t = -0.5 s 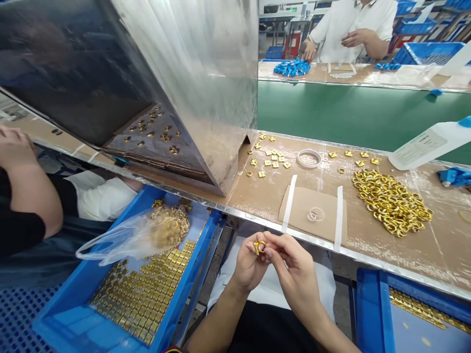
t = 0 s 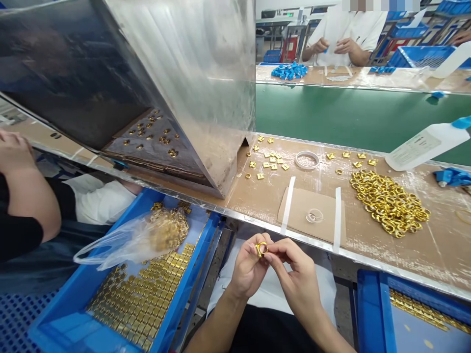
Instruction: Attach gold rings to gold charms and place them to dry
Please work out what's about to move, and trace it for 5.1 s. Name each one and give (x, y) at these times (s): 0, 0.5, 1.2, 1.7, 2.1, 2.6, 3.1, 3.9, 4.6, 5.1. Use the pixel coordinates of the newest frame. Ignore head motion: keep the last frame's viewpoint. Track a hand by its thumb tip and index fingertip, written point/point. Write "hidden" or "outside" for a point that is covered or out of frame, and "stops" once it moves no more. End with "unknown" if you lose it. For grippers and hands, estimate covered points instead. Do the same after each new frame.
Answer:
left hand: (256, 245)/(262, 258) (255, 244)/(259, 259) (251, 237)/(258, 254) (251, 238)/(259, 256) (253, 237)/(261, 254) (253, 238)/(260, 253) (247, 242)/(258, 251) (255, 240)/(261, 255) (250, 248)/(259, 261) (245, 236)/(253, 253)
right hand: (266, 251)/(263, 255) (263, 250)/(264, 258) (261, 250)/(260, 250) (264, 250)/(262, 252) (263, 250)/(261, 253) (262, 250)/(261, 251) (261, 250)/(261, 244) (262, 251)/(262, 254) (267, 255)/(259, 256) (260, 252)/(255, 250)

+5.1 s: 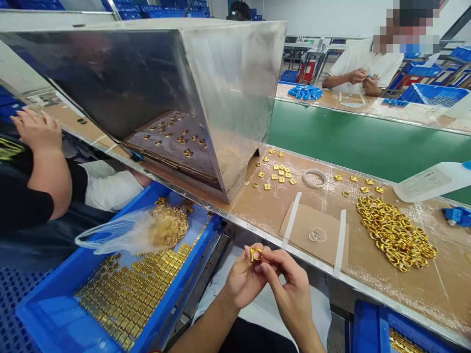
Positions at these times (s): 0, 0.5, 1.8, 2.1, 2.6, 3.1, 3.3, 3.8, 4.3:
square gold charm: (252, 255) (254, 256) (251, 271) (250, 263) (253, 261) (254, 260) (254, 265) (251, 271) (250, 263)
gold ring: (257, 255) (260, 255) (256, 271) (255, 261) (258, 258) (259, 257) (258, 262) (256, 269) (256, 261)
left hand: (249, 242)/(254, 260) (253, 243)/(257, 261) (250, 267)/(250, 273) (246, 250)/(250, 268) (248, 251)/(253, 267) (250, 248)/(254, 266) (251, 256)/(253, 270) (248, 262)/(250, 274) (251, 248)/(250, 270)
right hand: (262, 261)/(257, 257) (264, 260)/(260, 258) (259, 271)/(257, 270) (260, 266)/(256, 264) (262, 261)/(258, 262) (262, 261)/(261, 258) (262, 267)/(265, 259) (261, 272)/(257, 270) (265, 266)/(258, 267)

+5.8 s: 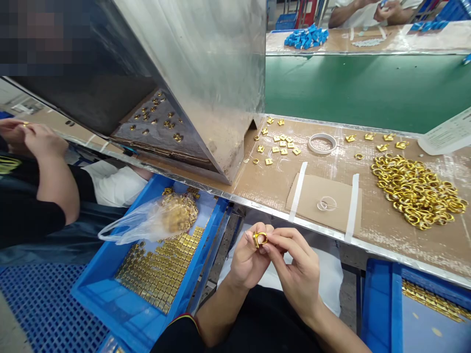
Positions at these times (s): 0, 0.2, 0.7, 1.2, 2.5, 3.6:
square gold charm: (256, 241) (256, 253) (258, 274) (269, 273) (272, 269) (252, 247)
gold ring: (261, 238) (262, 252) (265, 272) (274, 263) (276, 262) (257, 245)
left hand: (252, 229)/(256, 245) (252, 247)/(256, 254) (257, 292)/(258, 276) (282, 295)/(273, 271) (284, 281)/(280, 270) (248, 237)/(253, 251)
right hand: (268, 244)/(263, 239) (267, 251)/(263, 247) (272, 268)/(263, 271) (276, 276)/(271, 248) (279, 274)/(273, 259) (265, 248)/(260, 245)

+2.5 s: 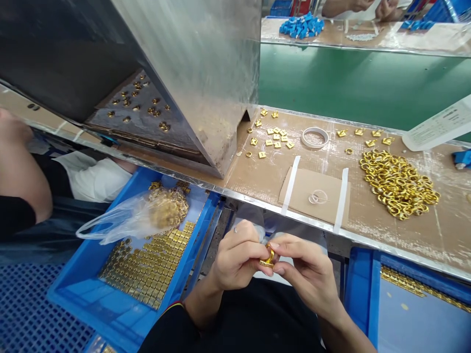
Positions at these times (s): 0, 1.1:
square gold charm: (266, 263) (245, 242)
gold ring: (270, 256) (251, 239)
left hand: (278, 274)/(274, 263) (242, 232)/(246, 245)
right hand: (273, 267)/(267, 253) (259, 242)/(254, 239)

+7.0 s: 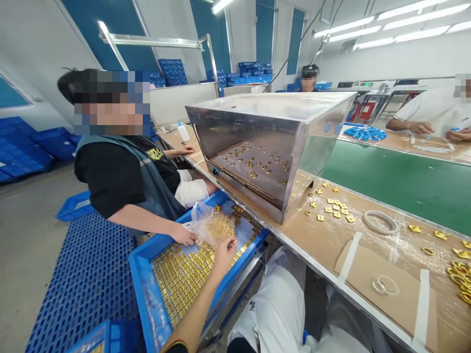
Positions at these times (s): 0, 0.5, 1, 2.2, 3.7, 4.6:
square gold charm: hidden (335, 331) (361, 334) (368, 299) (369, 293) (370, 295)
thin glue applicator stick: hidden hidden hidden (391, 283) (402, 298) (392, 301)
left hand: (236, 244)/(240, 243) (341, 346)/(338, 340) outside/(368, 336) (371, 306)/(374, 299) (372, 300)/(378, 294) (371, 299)/(380, 295)

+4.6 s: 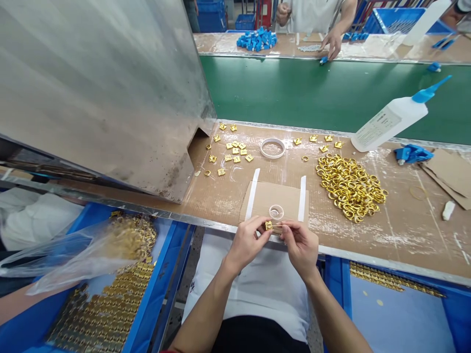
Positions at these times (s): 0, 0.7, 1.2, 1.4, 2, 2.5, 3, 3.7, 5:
thin glue applicator stick: (279, 227) (280, 226) (279, 226) (279, 226) (279, 226) (279, 226) (280, 226) (279, 226) (281, 210)
right hand: (284, 225)/(279, 225) (283, 225)/(278, 225) (283, 225)/(278, 225) (284, 225)/(278, 225) (283, 226)/(278, 226) (282, 226)/(278, 226) (283, 226)/(278, 226) (284, 226)/(278, 226) (285, 210)/(279, 213)

